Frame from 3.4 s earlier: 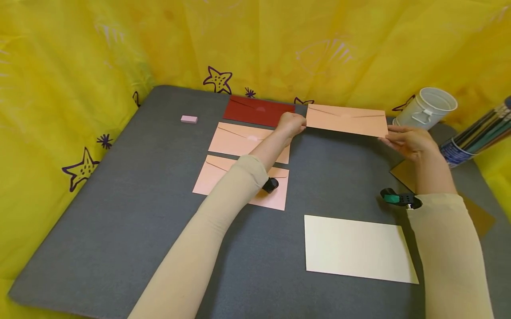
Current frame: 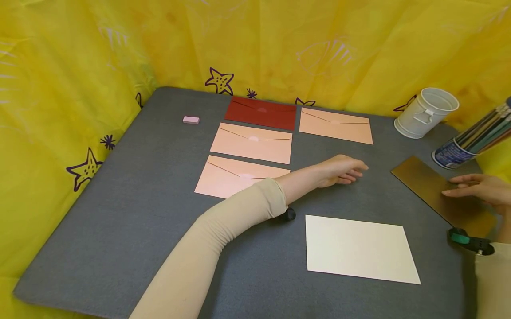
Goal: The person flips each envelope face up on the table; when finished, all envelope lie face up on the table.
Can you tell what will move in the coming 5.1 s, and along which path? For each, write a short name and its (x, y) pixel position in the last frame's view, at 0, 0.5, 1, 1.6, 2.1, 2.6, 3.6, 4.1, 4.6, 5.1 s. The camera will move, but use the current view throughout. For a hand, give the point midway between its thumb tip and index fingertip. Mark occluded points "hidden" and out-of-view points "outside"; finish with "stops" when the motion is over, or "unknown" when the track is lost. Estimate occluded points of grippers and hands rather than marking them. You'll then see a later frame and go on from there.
gold-brown envelope: (445, 195) hidden hidden (398, 165) (383, 161) (368, 147) (363, 136) (356, 140) (350, 148) (346, 153)
left hand: (368, 170) (367, 169) (365, 167) (359, 159) (351, 148) (332, 137) (315, 133) (311, 131) (308, 135) (301, 140)

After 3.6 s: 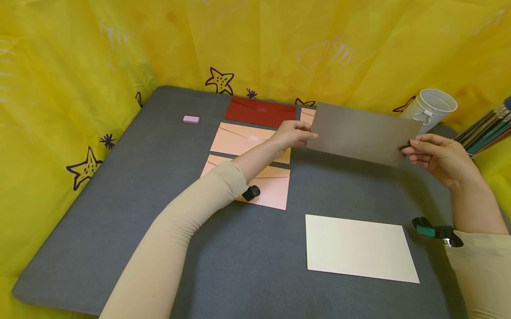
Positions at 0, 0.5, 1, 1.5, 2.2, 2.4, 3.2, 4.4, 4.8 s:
gold-brown envelope: (363, 136) (356, 140) (352, 147) (347, 153) (343, 156) stops
left hand: (315, 133) (311, 131) (308, 135) (301, 140) (299, 143) (299, 147) (301, 147) (333, 174) (343, 214)
right hand: (413, 143) (410, 146) (401, 152) (392, 157) (383, 160) (382, 161) (382, 161) (385, 166) (382, 177)

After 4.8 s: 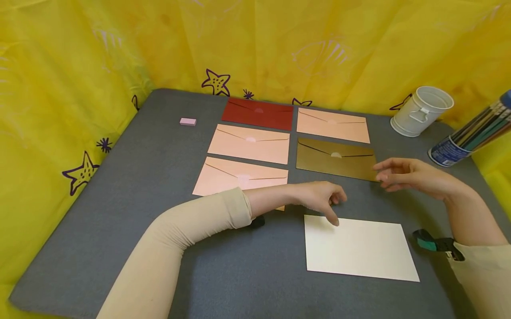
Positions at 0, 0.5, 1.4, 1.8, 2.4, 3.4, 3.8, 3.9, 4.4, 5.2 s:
cream white envelope: (358, 248) (358, 248) (359, 247) (362, 242) (352, 206) (357, 176) (353, 170) (352, 168) (356, 161) (352, 162)
left hand: (341, 213) (327, 226) (319, 227) (320, 220) (314, 189) (308, 164) (303, 160) (303, 157) (304, 153) (303, 152)
right hand: (379, 176) (378, 193) (375, 201) (380, 201) unknown

